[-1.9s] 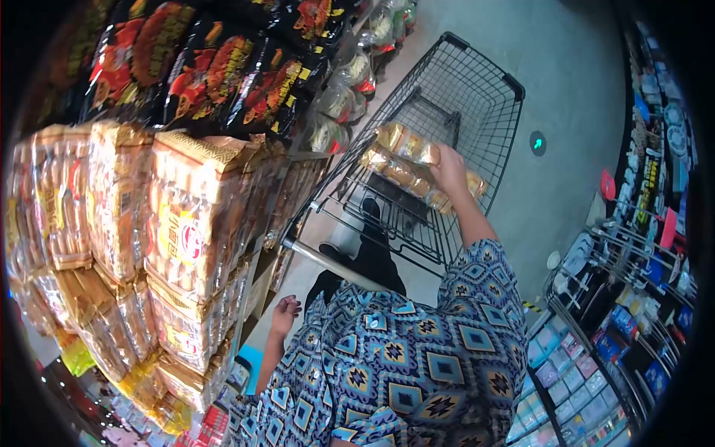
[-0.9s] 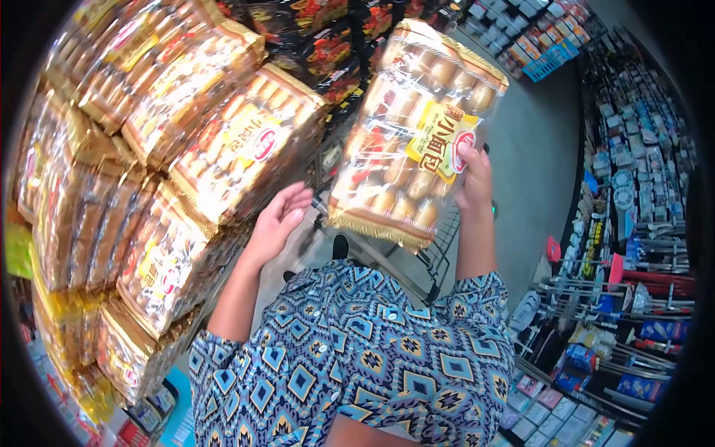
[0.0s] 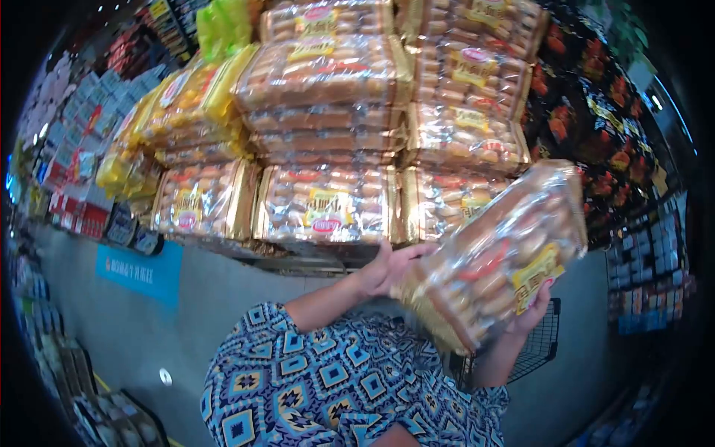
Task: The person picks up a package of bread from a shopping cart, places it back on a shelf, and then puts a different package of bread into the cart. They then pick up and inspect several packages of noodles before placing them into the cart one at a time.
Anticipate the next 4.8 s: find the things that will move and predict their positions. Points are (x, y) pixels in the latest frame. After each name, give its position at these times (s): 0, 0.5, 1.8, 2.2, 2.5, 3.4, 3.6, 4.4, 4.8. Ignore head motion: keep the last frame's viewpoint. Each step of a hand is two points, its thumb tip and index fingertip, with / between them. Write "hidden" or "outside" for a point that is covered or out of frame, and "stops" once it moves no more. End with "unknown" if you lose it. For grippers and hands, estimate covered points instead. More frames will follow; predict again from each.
gold-edged pack of mini bread rolls: (497, 257) (451, 246) (322, 198) (325, 197) (336, 193) stops
left hand: (384, 239)/(440, 247) (369, 259)/(381, 240) (278, 234)/(296, 235) (287, 240)/(302, 249) (286, 232)/(300, 236) (352, 238)/(364, 243) (357, 225)/(367, 225) (346, 298)/(340, 299) (377, 301)/(372, 300)
right hand: (546, 284)/(535, 257) (551, 321)/(536, 259) (393, 202)/(396, 190) (398, 223)/(424, 189) (395, 234)/(417, 191) (476, 235)/(474, 226) (503, 257)/(500, 249) (504, 352)/(507, 353) (473, 340)/(480, 341)

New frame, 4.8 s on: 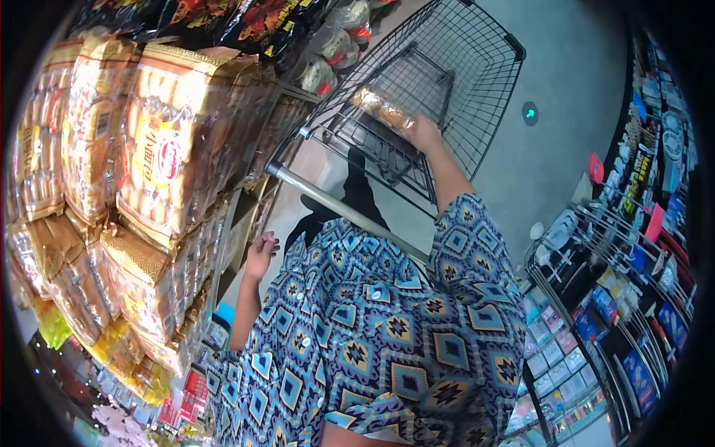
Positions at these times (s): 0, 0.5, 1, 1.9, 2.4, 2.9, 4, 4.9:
gold-edged pack of mini bread rolls: (397, 118) (400, 119) (407, 114) (513, 35) (350, 119) (282, 181) (174, 127) (166, 132)
left hand: (272, 238)/(274, 234) (271, 260)/(272, 259) (276, 250)/(277, 247) (270, 216)/(273, 209) (278, 237)/(277, 205) (268, 255)/(254, 212) (187, 252)/(196, 230) (191, 241)/(190, 219)
right hand: (406, 133)/(417, 122) (396, 129)/(404, 105) (402, 113)/(408, 96) (548, 70)/(550, 58) (444, 145)/(432, 99) (424, 180)/(400, 119) (218, 113)/(259, 54) (214, 128)/(220, 86)

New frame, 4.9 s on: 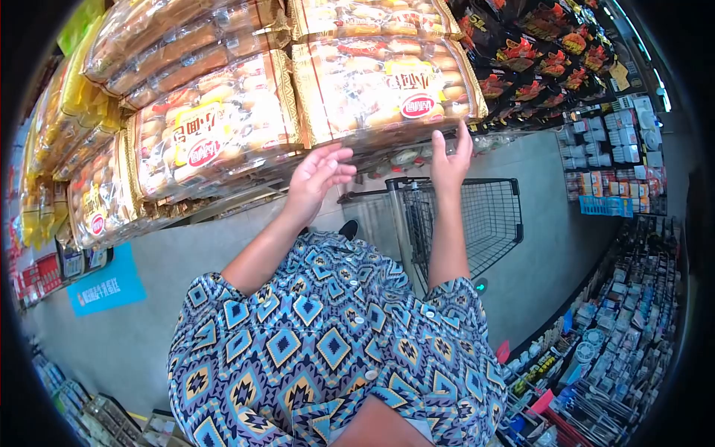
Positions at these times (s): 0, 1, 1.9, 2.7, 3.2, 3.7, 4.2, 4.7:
gold-edged pack of mini bread rolls: (385, 87) (388, 89) (388, 91) (387, 86) (367, 92) stops
black wire shopping cart: (458, 227) (458, 227) (458, 227) (458, 227) (458, 227) (481, 225) (476, 227) (488, 228)
left hand: (333, 160)/(342, 147) (340, 159)/(344, 140) (343, 159)/(347, 146) (336, 132)/(362, 140) (315, 201)/(316, 206) (269, 234)/(267, 238) (301, 207)/(301, 210) (301, 224)/(299, 229)
right hand: (436, 133)/(459, 123) (444, 122)/(468, 115) (430, 136)/(425, 143) (430, 125)/(408, 130) (418, 139)/(456, 135) (412, 228)/(434, 212) (417, 249)/(425, 252) (435, 241)/(447, 241)

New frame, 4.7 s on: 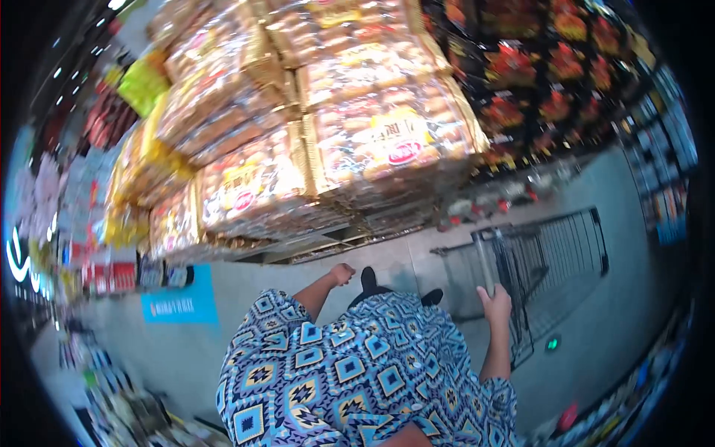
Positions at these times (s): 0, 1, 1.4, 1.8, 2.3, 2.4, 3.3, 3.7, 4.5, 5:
black wire shopping cart: (534, 274) (578, 232) (577, 210) (584, 210) (606, 201) stops
left hand: (355, 269)/(353, 274) (410, 247)/(407, 253) (425, 236)/(419, 242) (401, 253)/(397, 262) (454, 243)/(452, 244) (450, 244)/(448, 245) (480, 171)/(483, 174) (427, 243)/(423, 247) (429, 235)/(427, 239) (424, 246)/(421, 249)
right hand: (479, 289)/(492, 290) (531, 236)/(536, 234) (537, 229)/(541, 227) (535, 226)/(540, 230) (530, 213)/(531, 218) (528, 213)/(529, 219) (541, 205)/(545, 209) (535, 158)/(532, 165) (530, 169)/(524, 175) (574, 79)/(580, 63)

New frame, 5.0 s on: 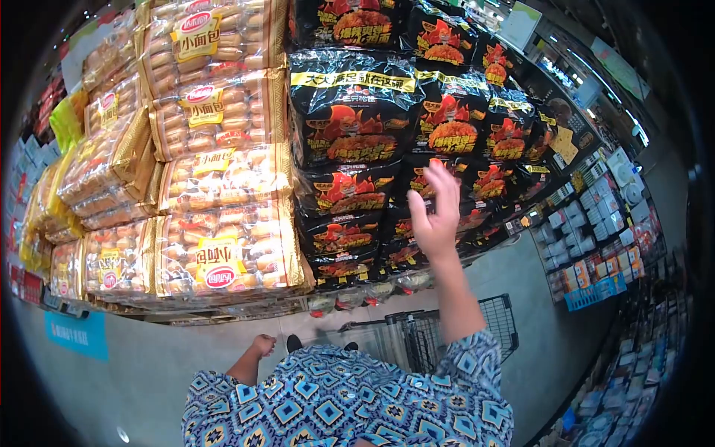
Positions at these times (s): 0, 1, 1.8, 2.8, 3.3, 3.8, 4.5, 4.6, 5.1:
black multipack of spicy noodles: (353, 112) (353, 112) (353, 112) (353, 112) (353, 112) (353, 112) (347, 119) (348, 119) (372, 150)
left hand: (276, 339)/(276, 341) (274, 343)/(274, 347) (272, 355)/(272, 359) (277, 357)/(276, 358) (279, 354)/(278, 357) (278, 354)/(277, 356) (278, 360)/(278, 365) (280, 357)/(280, 361) (350, 309)/(361, 303)
right hand: (414, 193)/(428, 171) (342, 136)/(344, 95) (306, 121)/(310, 93) (321, 132)/(334, 103) (337, 129)/(357, 100) (346, 82)/(358, 54) (362, 63)/(367, 62) (368, 59)/(375, 61) (439, 39)/(440, 38)

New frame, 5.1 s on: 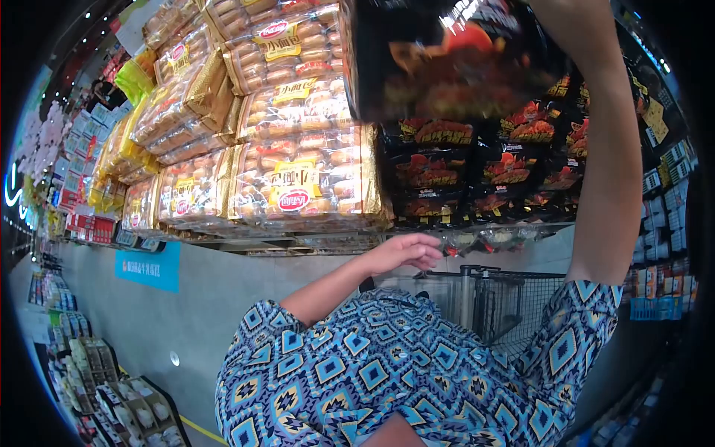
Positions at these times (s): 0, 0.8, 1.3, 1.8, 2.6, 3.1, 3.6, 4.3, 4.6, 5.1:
black multipack of spicy noodles: (452, 56) (434, 251) (430, 270) (438, 279) (441, 270) (522, 255) (541, 299) (505, 282) (506, 280) (496, 291)
left hand: (424, 247)/(438, 243) (415, 233)/(440, 234) (429, 249)/(445, 240) (431, 254)/(452, 256) (433, 243)/(459, 260) (409, 249)/(417, 263) (336, 287)/(333, 289) (387, 291)/(382, 293) (371, 292)/(366, 293) (361, 286)/(358, 287)
right hand: outside (475, 262)/(471, 252) (467, 270)/(464, 248) (476, 277)/(471, 263) (476, 267)/(477, 255) (558, 267)/(560, 267) (553, 298)/(552, 305) (509, 286)/(504, 292) (503, 283)/(501, 290) (512, 291)/(512, 298)

